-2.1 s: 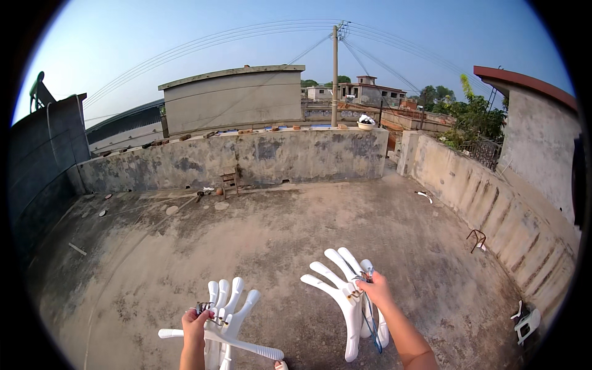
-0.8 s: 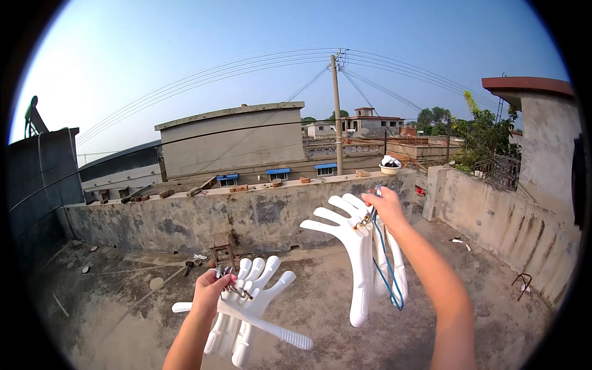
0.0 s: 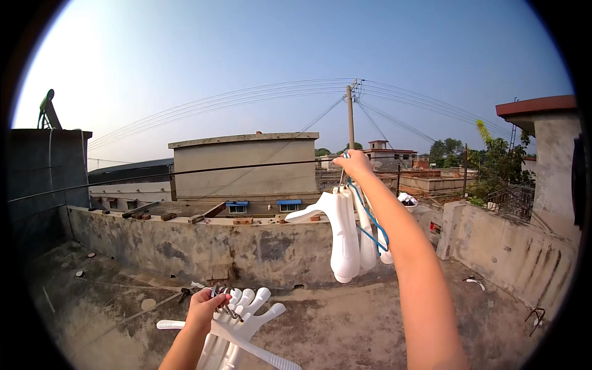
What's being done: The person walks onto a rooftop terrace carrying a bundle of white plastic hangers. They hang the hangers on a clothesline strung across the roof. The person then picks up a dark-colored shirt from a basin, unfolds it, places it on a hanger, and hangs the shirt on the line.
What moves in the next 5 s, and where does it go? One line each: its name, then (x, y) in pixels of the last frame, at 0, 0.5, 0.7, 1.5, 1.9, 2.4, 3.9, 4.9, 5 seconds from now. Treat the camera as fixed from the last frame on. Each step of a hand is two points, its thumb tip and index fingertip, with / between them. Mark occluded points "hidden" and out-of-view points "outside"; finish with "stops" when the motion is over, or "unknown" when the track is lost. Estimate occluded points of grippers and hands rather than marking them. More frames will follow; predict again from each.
bunch of white plastic hangers: (340, 211) (344, 204) (347, 194) (347, 217) (365, 222) (351, 220) stops
white hanger with ribbed ends: (227, 333) (249, 335) (250, 330) (241, 308) (255, 321) (250, 342) (158, 362) (134, 365) (129, 361)
white plastic hanger: hidden hidden hidden hidden hidden hidden (242, 325) (206, 251) (186, 261)
white plastic hanger: hidden hidden hidden hidden hidden hidden (239, 321) (202, 255) (177, 269)
thin blue hanger: (369, 217) (381, 230) (375, 205) (374, 231) (385, 219) (394, 224) (394, 224) hidden hidden
left hand: (223, 295)/(223, 294) (232, 300)/(232, 300) (237, 298)/(237, 297) (233, 285)/(233, 284) (244, 295)/(244, 294) (242, 309)/(244, 305) (146, 337)/(147, 326) (125, 336)/(127, 332) (123, 333)/(126, 328)
right hand: (334, 161)/(343, 160) (351, 160)/(358, 166) (347, 150)/(355, 155) (343, 171)/(363, 175) (363, 179)/(369, 181) (333, 253)/(329, 248) (230, 286)/(227, 290) (203, 204)/(213, 184) (181, 220)/(187, 199)

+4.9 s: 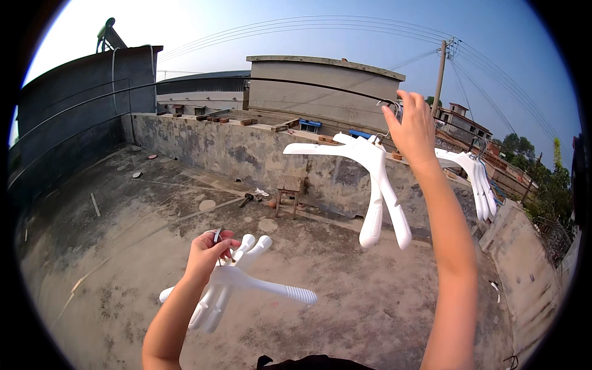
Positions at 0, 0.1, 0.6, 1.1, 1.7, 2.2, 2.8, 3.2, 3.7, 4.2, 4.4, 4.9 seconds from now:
white hanger with ribbed ends: (233, 277) (230, 274) (223, 287) (193, 280) (139, 206) (116, 146) (119, 143) (112, 152) stops
white plastic hanger: hidden hidden hidden (203, 284) (194, 133) (210, 155) (212, 160) (218, 156) stops
white plastic hanger: hidden hidden hidden hidden (230, 150) (234, 157) (236, 157) (252, 151) (284, 151) (284, 159) stops
white plastic hanger: (377, 155) (373, 162) (373, 162) (373, 162) (373, 162) (373, 162) (373, 162) (373, 162) (373, 162) (390, 172) (398, 169) (408, 165)
left hand: (227, 242)/(229, 236) (227, 238)/(230, 231) (207, 253)/(220, 232) (178, 239)/(187, 236) (123, 167)/(133, 169) (113, 94)/(121, 91) (123, 101)/(122, 103) (110, 99)/(107, 85) (116, 239)/(119, 223) (190, 320)/(201, 320) (235, 337)/(253, 343) (399, 326)/(416, 319)
right hand: (389, 108)/(402, 94) (390, 116)/(402, 99) (216, 264)/(220, 256) (200, 246)/(205, 249) (225, 81)/(232, 89) (223, 118)/(233, 123) (226, 142)/(246, 120) (262, 170)/(269, 143) (296, 185)/(313, 162) (379, 223)/(390, 217) (394, 219)/(401, 216) (456, 234)/(457, 225)

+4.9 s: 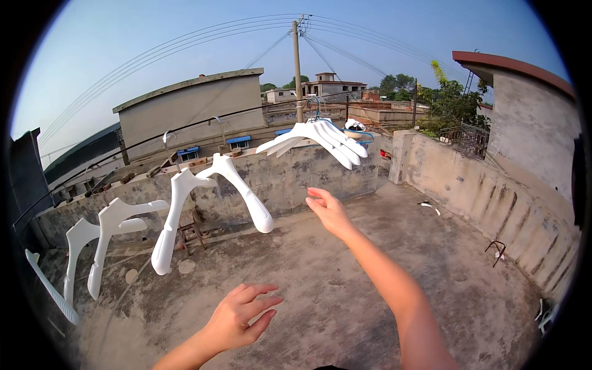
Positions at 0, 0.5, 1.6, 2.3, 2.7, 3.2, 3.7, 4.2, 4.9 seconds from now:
bunch of white plastic hangers: (316, 132) (316, 132) (347, 124) hidden hidden hidden hidden hidden hidden
white plastic hanger: hidden hidden (329, 121) (308, 127) (286, 134) (274, 137) (258, 146) (266, 146) (266, 144)
white plastic hanger: hidden hidden (356, 114) (342, 118) (326, 124) stops
white plastic hanger: hidden hidden hidden (343, 116) (343, 116) (344, 116) (361, 111) stops
thin blue hanger: (356, 136) (356, 136) (356, 136) (356, 136) (356, 136) (356, 136) (356, 136) (356, 136) (345, 130)
left hand: (270, 313)/(280, 302) (337, 235)/(337, 220) (357, 133)/(346, 132) (336, 138)/(323, 136) (314, 143)/(302, 145) (300, 149)/(291, 149) (286, 158)/(273, 158) (289, 162)/(278, 145) (322, 160)/(312, 151)
right hand: (308, 199)/(310, 189) (384, 160)/(385, 153) (368, 125)/(365, 126) (365, 124)/(363, 117) (346, 130)/(340, 134) (348, 126)/(344, 125) (372, 119)/(375, 113) (349, 137)/(342, 123) (349, 133)/(344, 124)

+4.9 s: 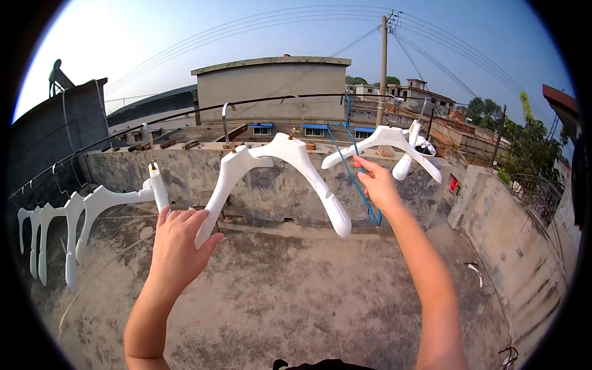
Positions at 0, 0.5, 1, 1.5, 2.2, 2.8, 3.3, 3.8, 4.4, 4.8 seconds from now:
thin blue hanger: (356, 166) (347, 171) (373, 162) (373, 162) hidden hidden hidden hidden hidden hidden
left hand: (218, 237)/(206, 214) (224, 253)/(218, 228) (377, 304)/(376, 284) (423, 287)/(422, 269) (469, 238)/(467, 238) (437, 214)/(438, 219) (417, 190)/(418, 193) (416, 179)/(413, 179) (408, 164)/(409, 166) (404, 153)/(404, 156)
right hand: (356, 176)/(355, 156) (361, 227)/(370, 201) (476, 249)/(453, 244) (499, 259)/(483, 252) (480, 238)/(466, 236) (458, 220)/(449, 222) (446, 189)/(436, 188) (429, 174)/(420, 174) (421, 164)/(414, 167) (428, 163)/(427, 165)

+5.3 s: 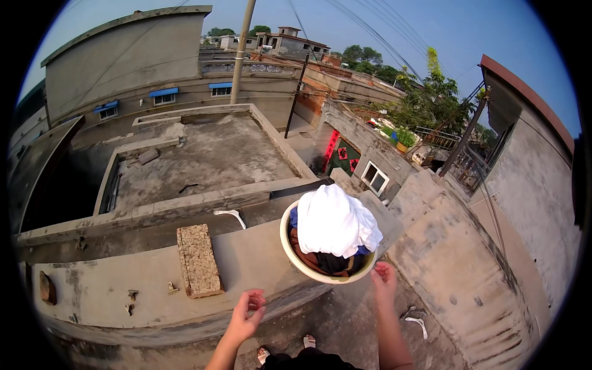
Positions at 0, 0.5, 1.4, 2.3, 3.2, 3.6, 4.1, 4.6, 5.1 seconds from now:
cream plastic basin: (328, 246) (328, 246) (341, 248) (352, 248) (353, 246) (360, 244) (371, 243) stops
black shirt: (331, 263) (331, 263) (355, 262) (350, 260) (342, 256) (346, 254) (356, 256) stops
blue garment: (363, 251) (363, 251) (365, 248) (369, 245) (370, 241) stops
left hand: (264, 309)/(261, 294) (281, 303)/(278, 286) (348, 273)/(352, 260) (324, 273)/(329, 263) (312, 267)/(311, 254) (314, 259)/(314, 247) (320, 256)/(315, 241) (328, 264)/(319, 244) (334, 269)/(324, 243)
right hand: (372, 272)/(378, 265) (376, 264)/(380, 259) (372, 263)/(370, 265) (356, 270)/(366, 264) (353, 263)/(359, 257) (359, 260)/(363, 254) (360, 263)/(366, 258) (353, 264)/(361, 250) (363, 260)/(364, 247)

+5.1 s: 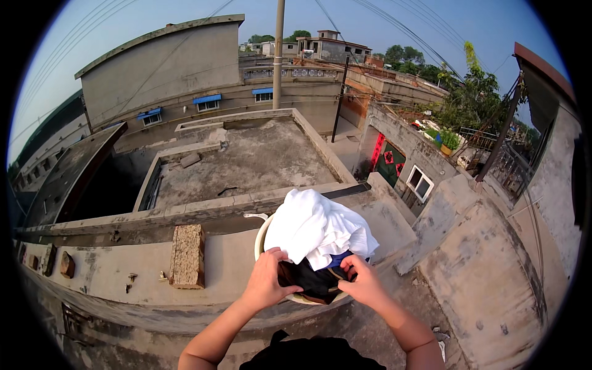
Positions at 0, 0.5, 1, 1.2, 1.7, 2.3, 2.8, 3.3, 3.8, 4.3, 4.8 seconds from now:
white garment: (317, 228) (317, 228) (317, 228) (317, 228) (321, 224) (320, 212) (319, 222) (320, 225) (329, 229) (319, 227) (308, 226)
black shirt: (313, 280) (313, 280) (319, 282) (321, 283) (328, 281) (345, 267) (350, 275) (354, 282) (359, 289) (370, 283) (383, 271)
blue garment: (339, 259) (339, 259) (339, 259) (339, 259) (339, 259) (343, 236) (349, 249) (345, 253) (346, 262) (341, 259) (331, 264)
left hand: (300, 287)/(286, 257) (301, 286)/(286, 258) (302, 278)/(282, 251) (304, 277)/(282, 244) (316, 261)/(319, 232) (300, 234)/(303, 217) (307, 248)/(309, 232) (298, 253)/(298, 236) (321, 262)/(316, 227) (332, 247)/(342, 238) (301, 261)/(310, 257)
right hand: (341, 282)/(344, 267) (325, 291)/(340, 271) (343, 282)/(343, 264) (342, 287)/(342, 269) (343, 286)/(342, 269) (369, 279)/(363, 269) (350, 290)/(384, 264) (347, 295)/(389, 270) (349, 303)/(378, 278) (354, 300)/(383, 275) (366, 292)/(402, 260)

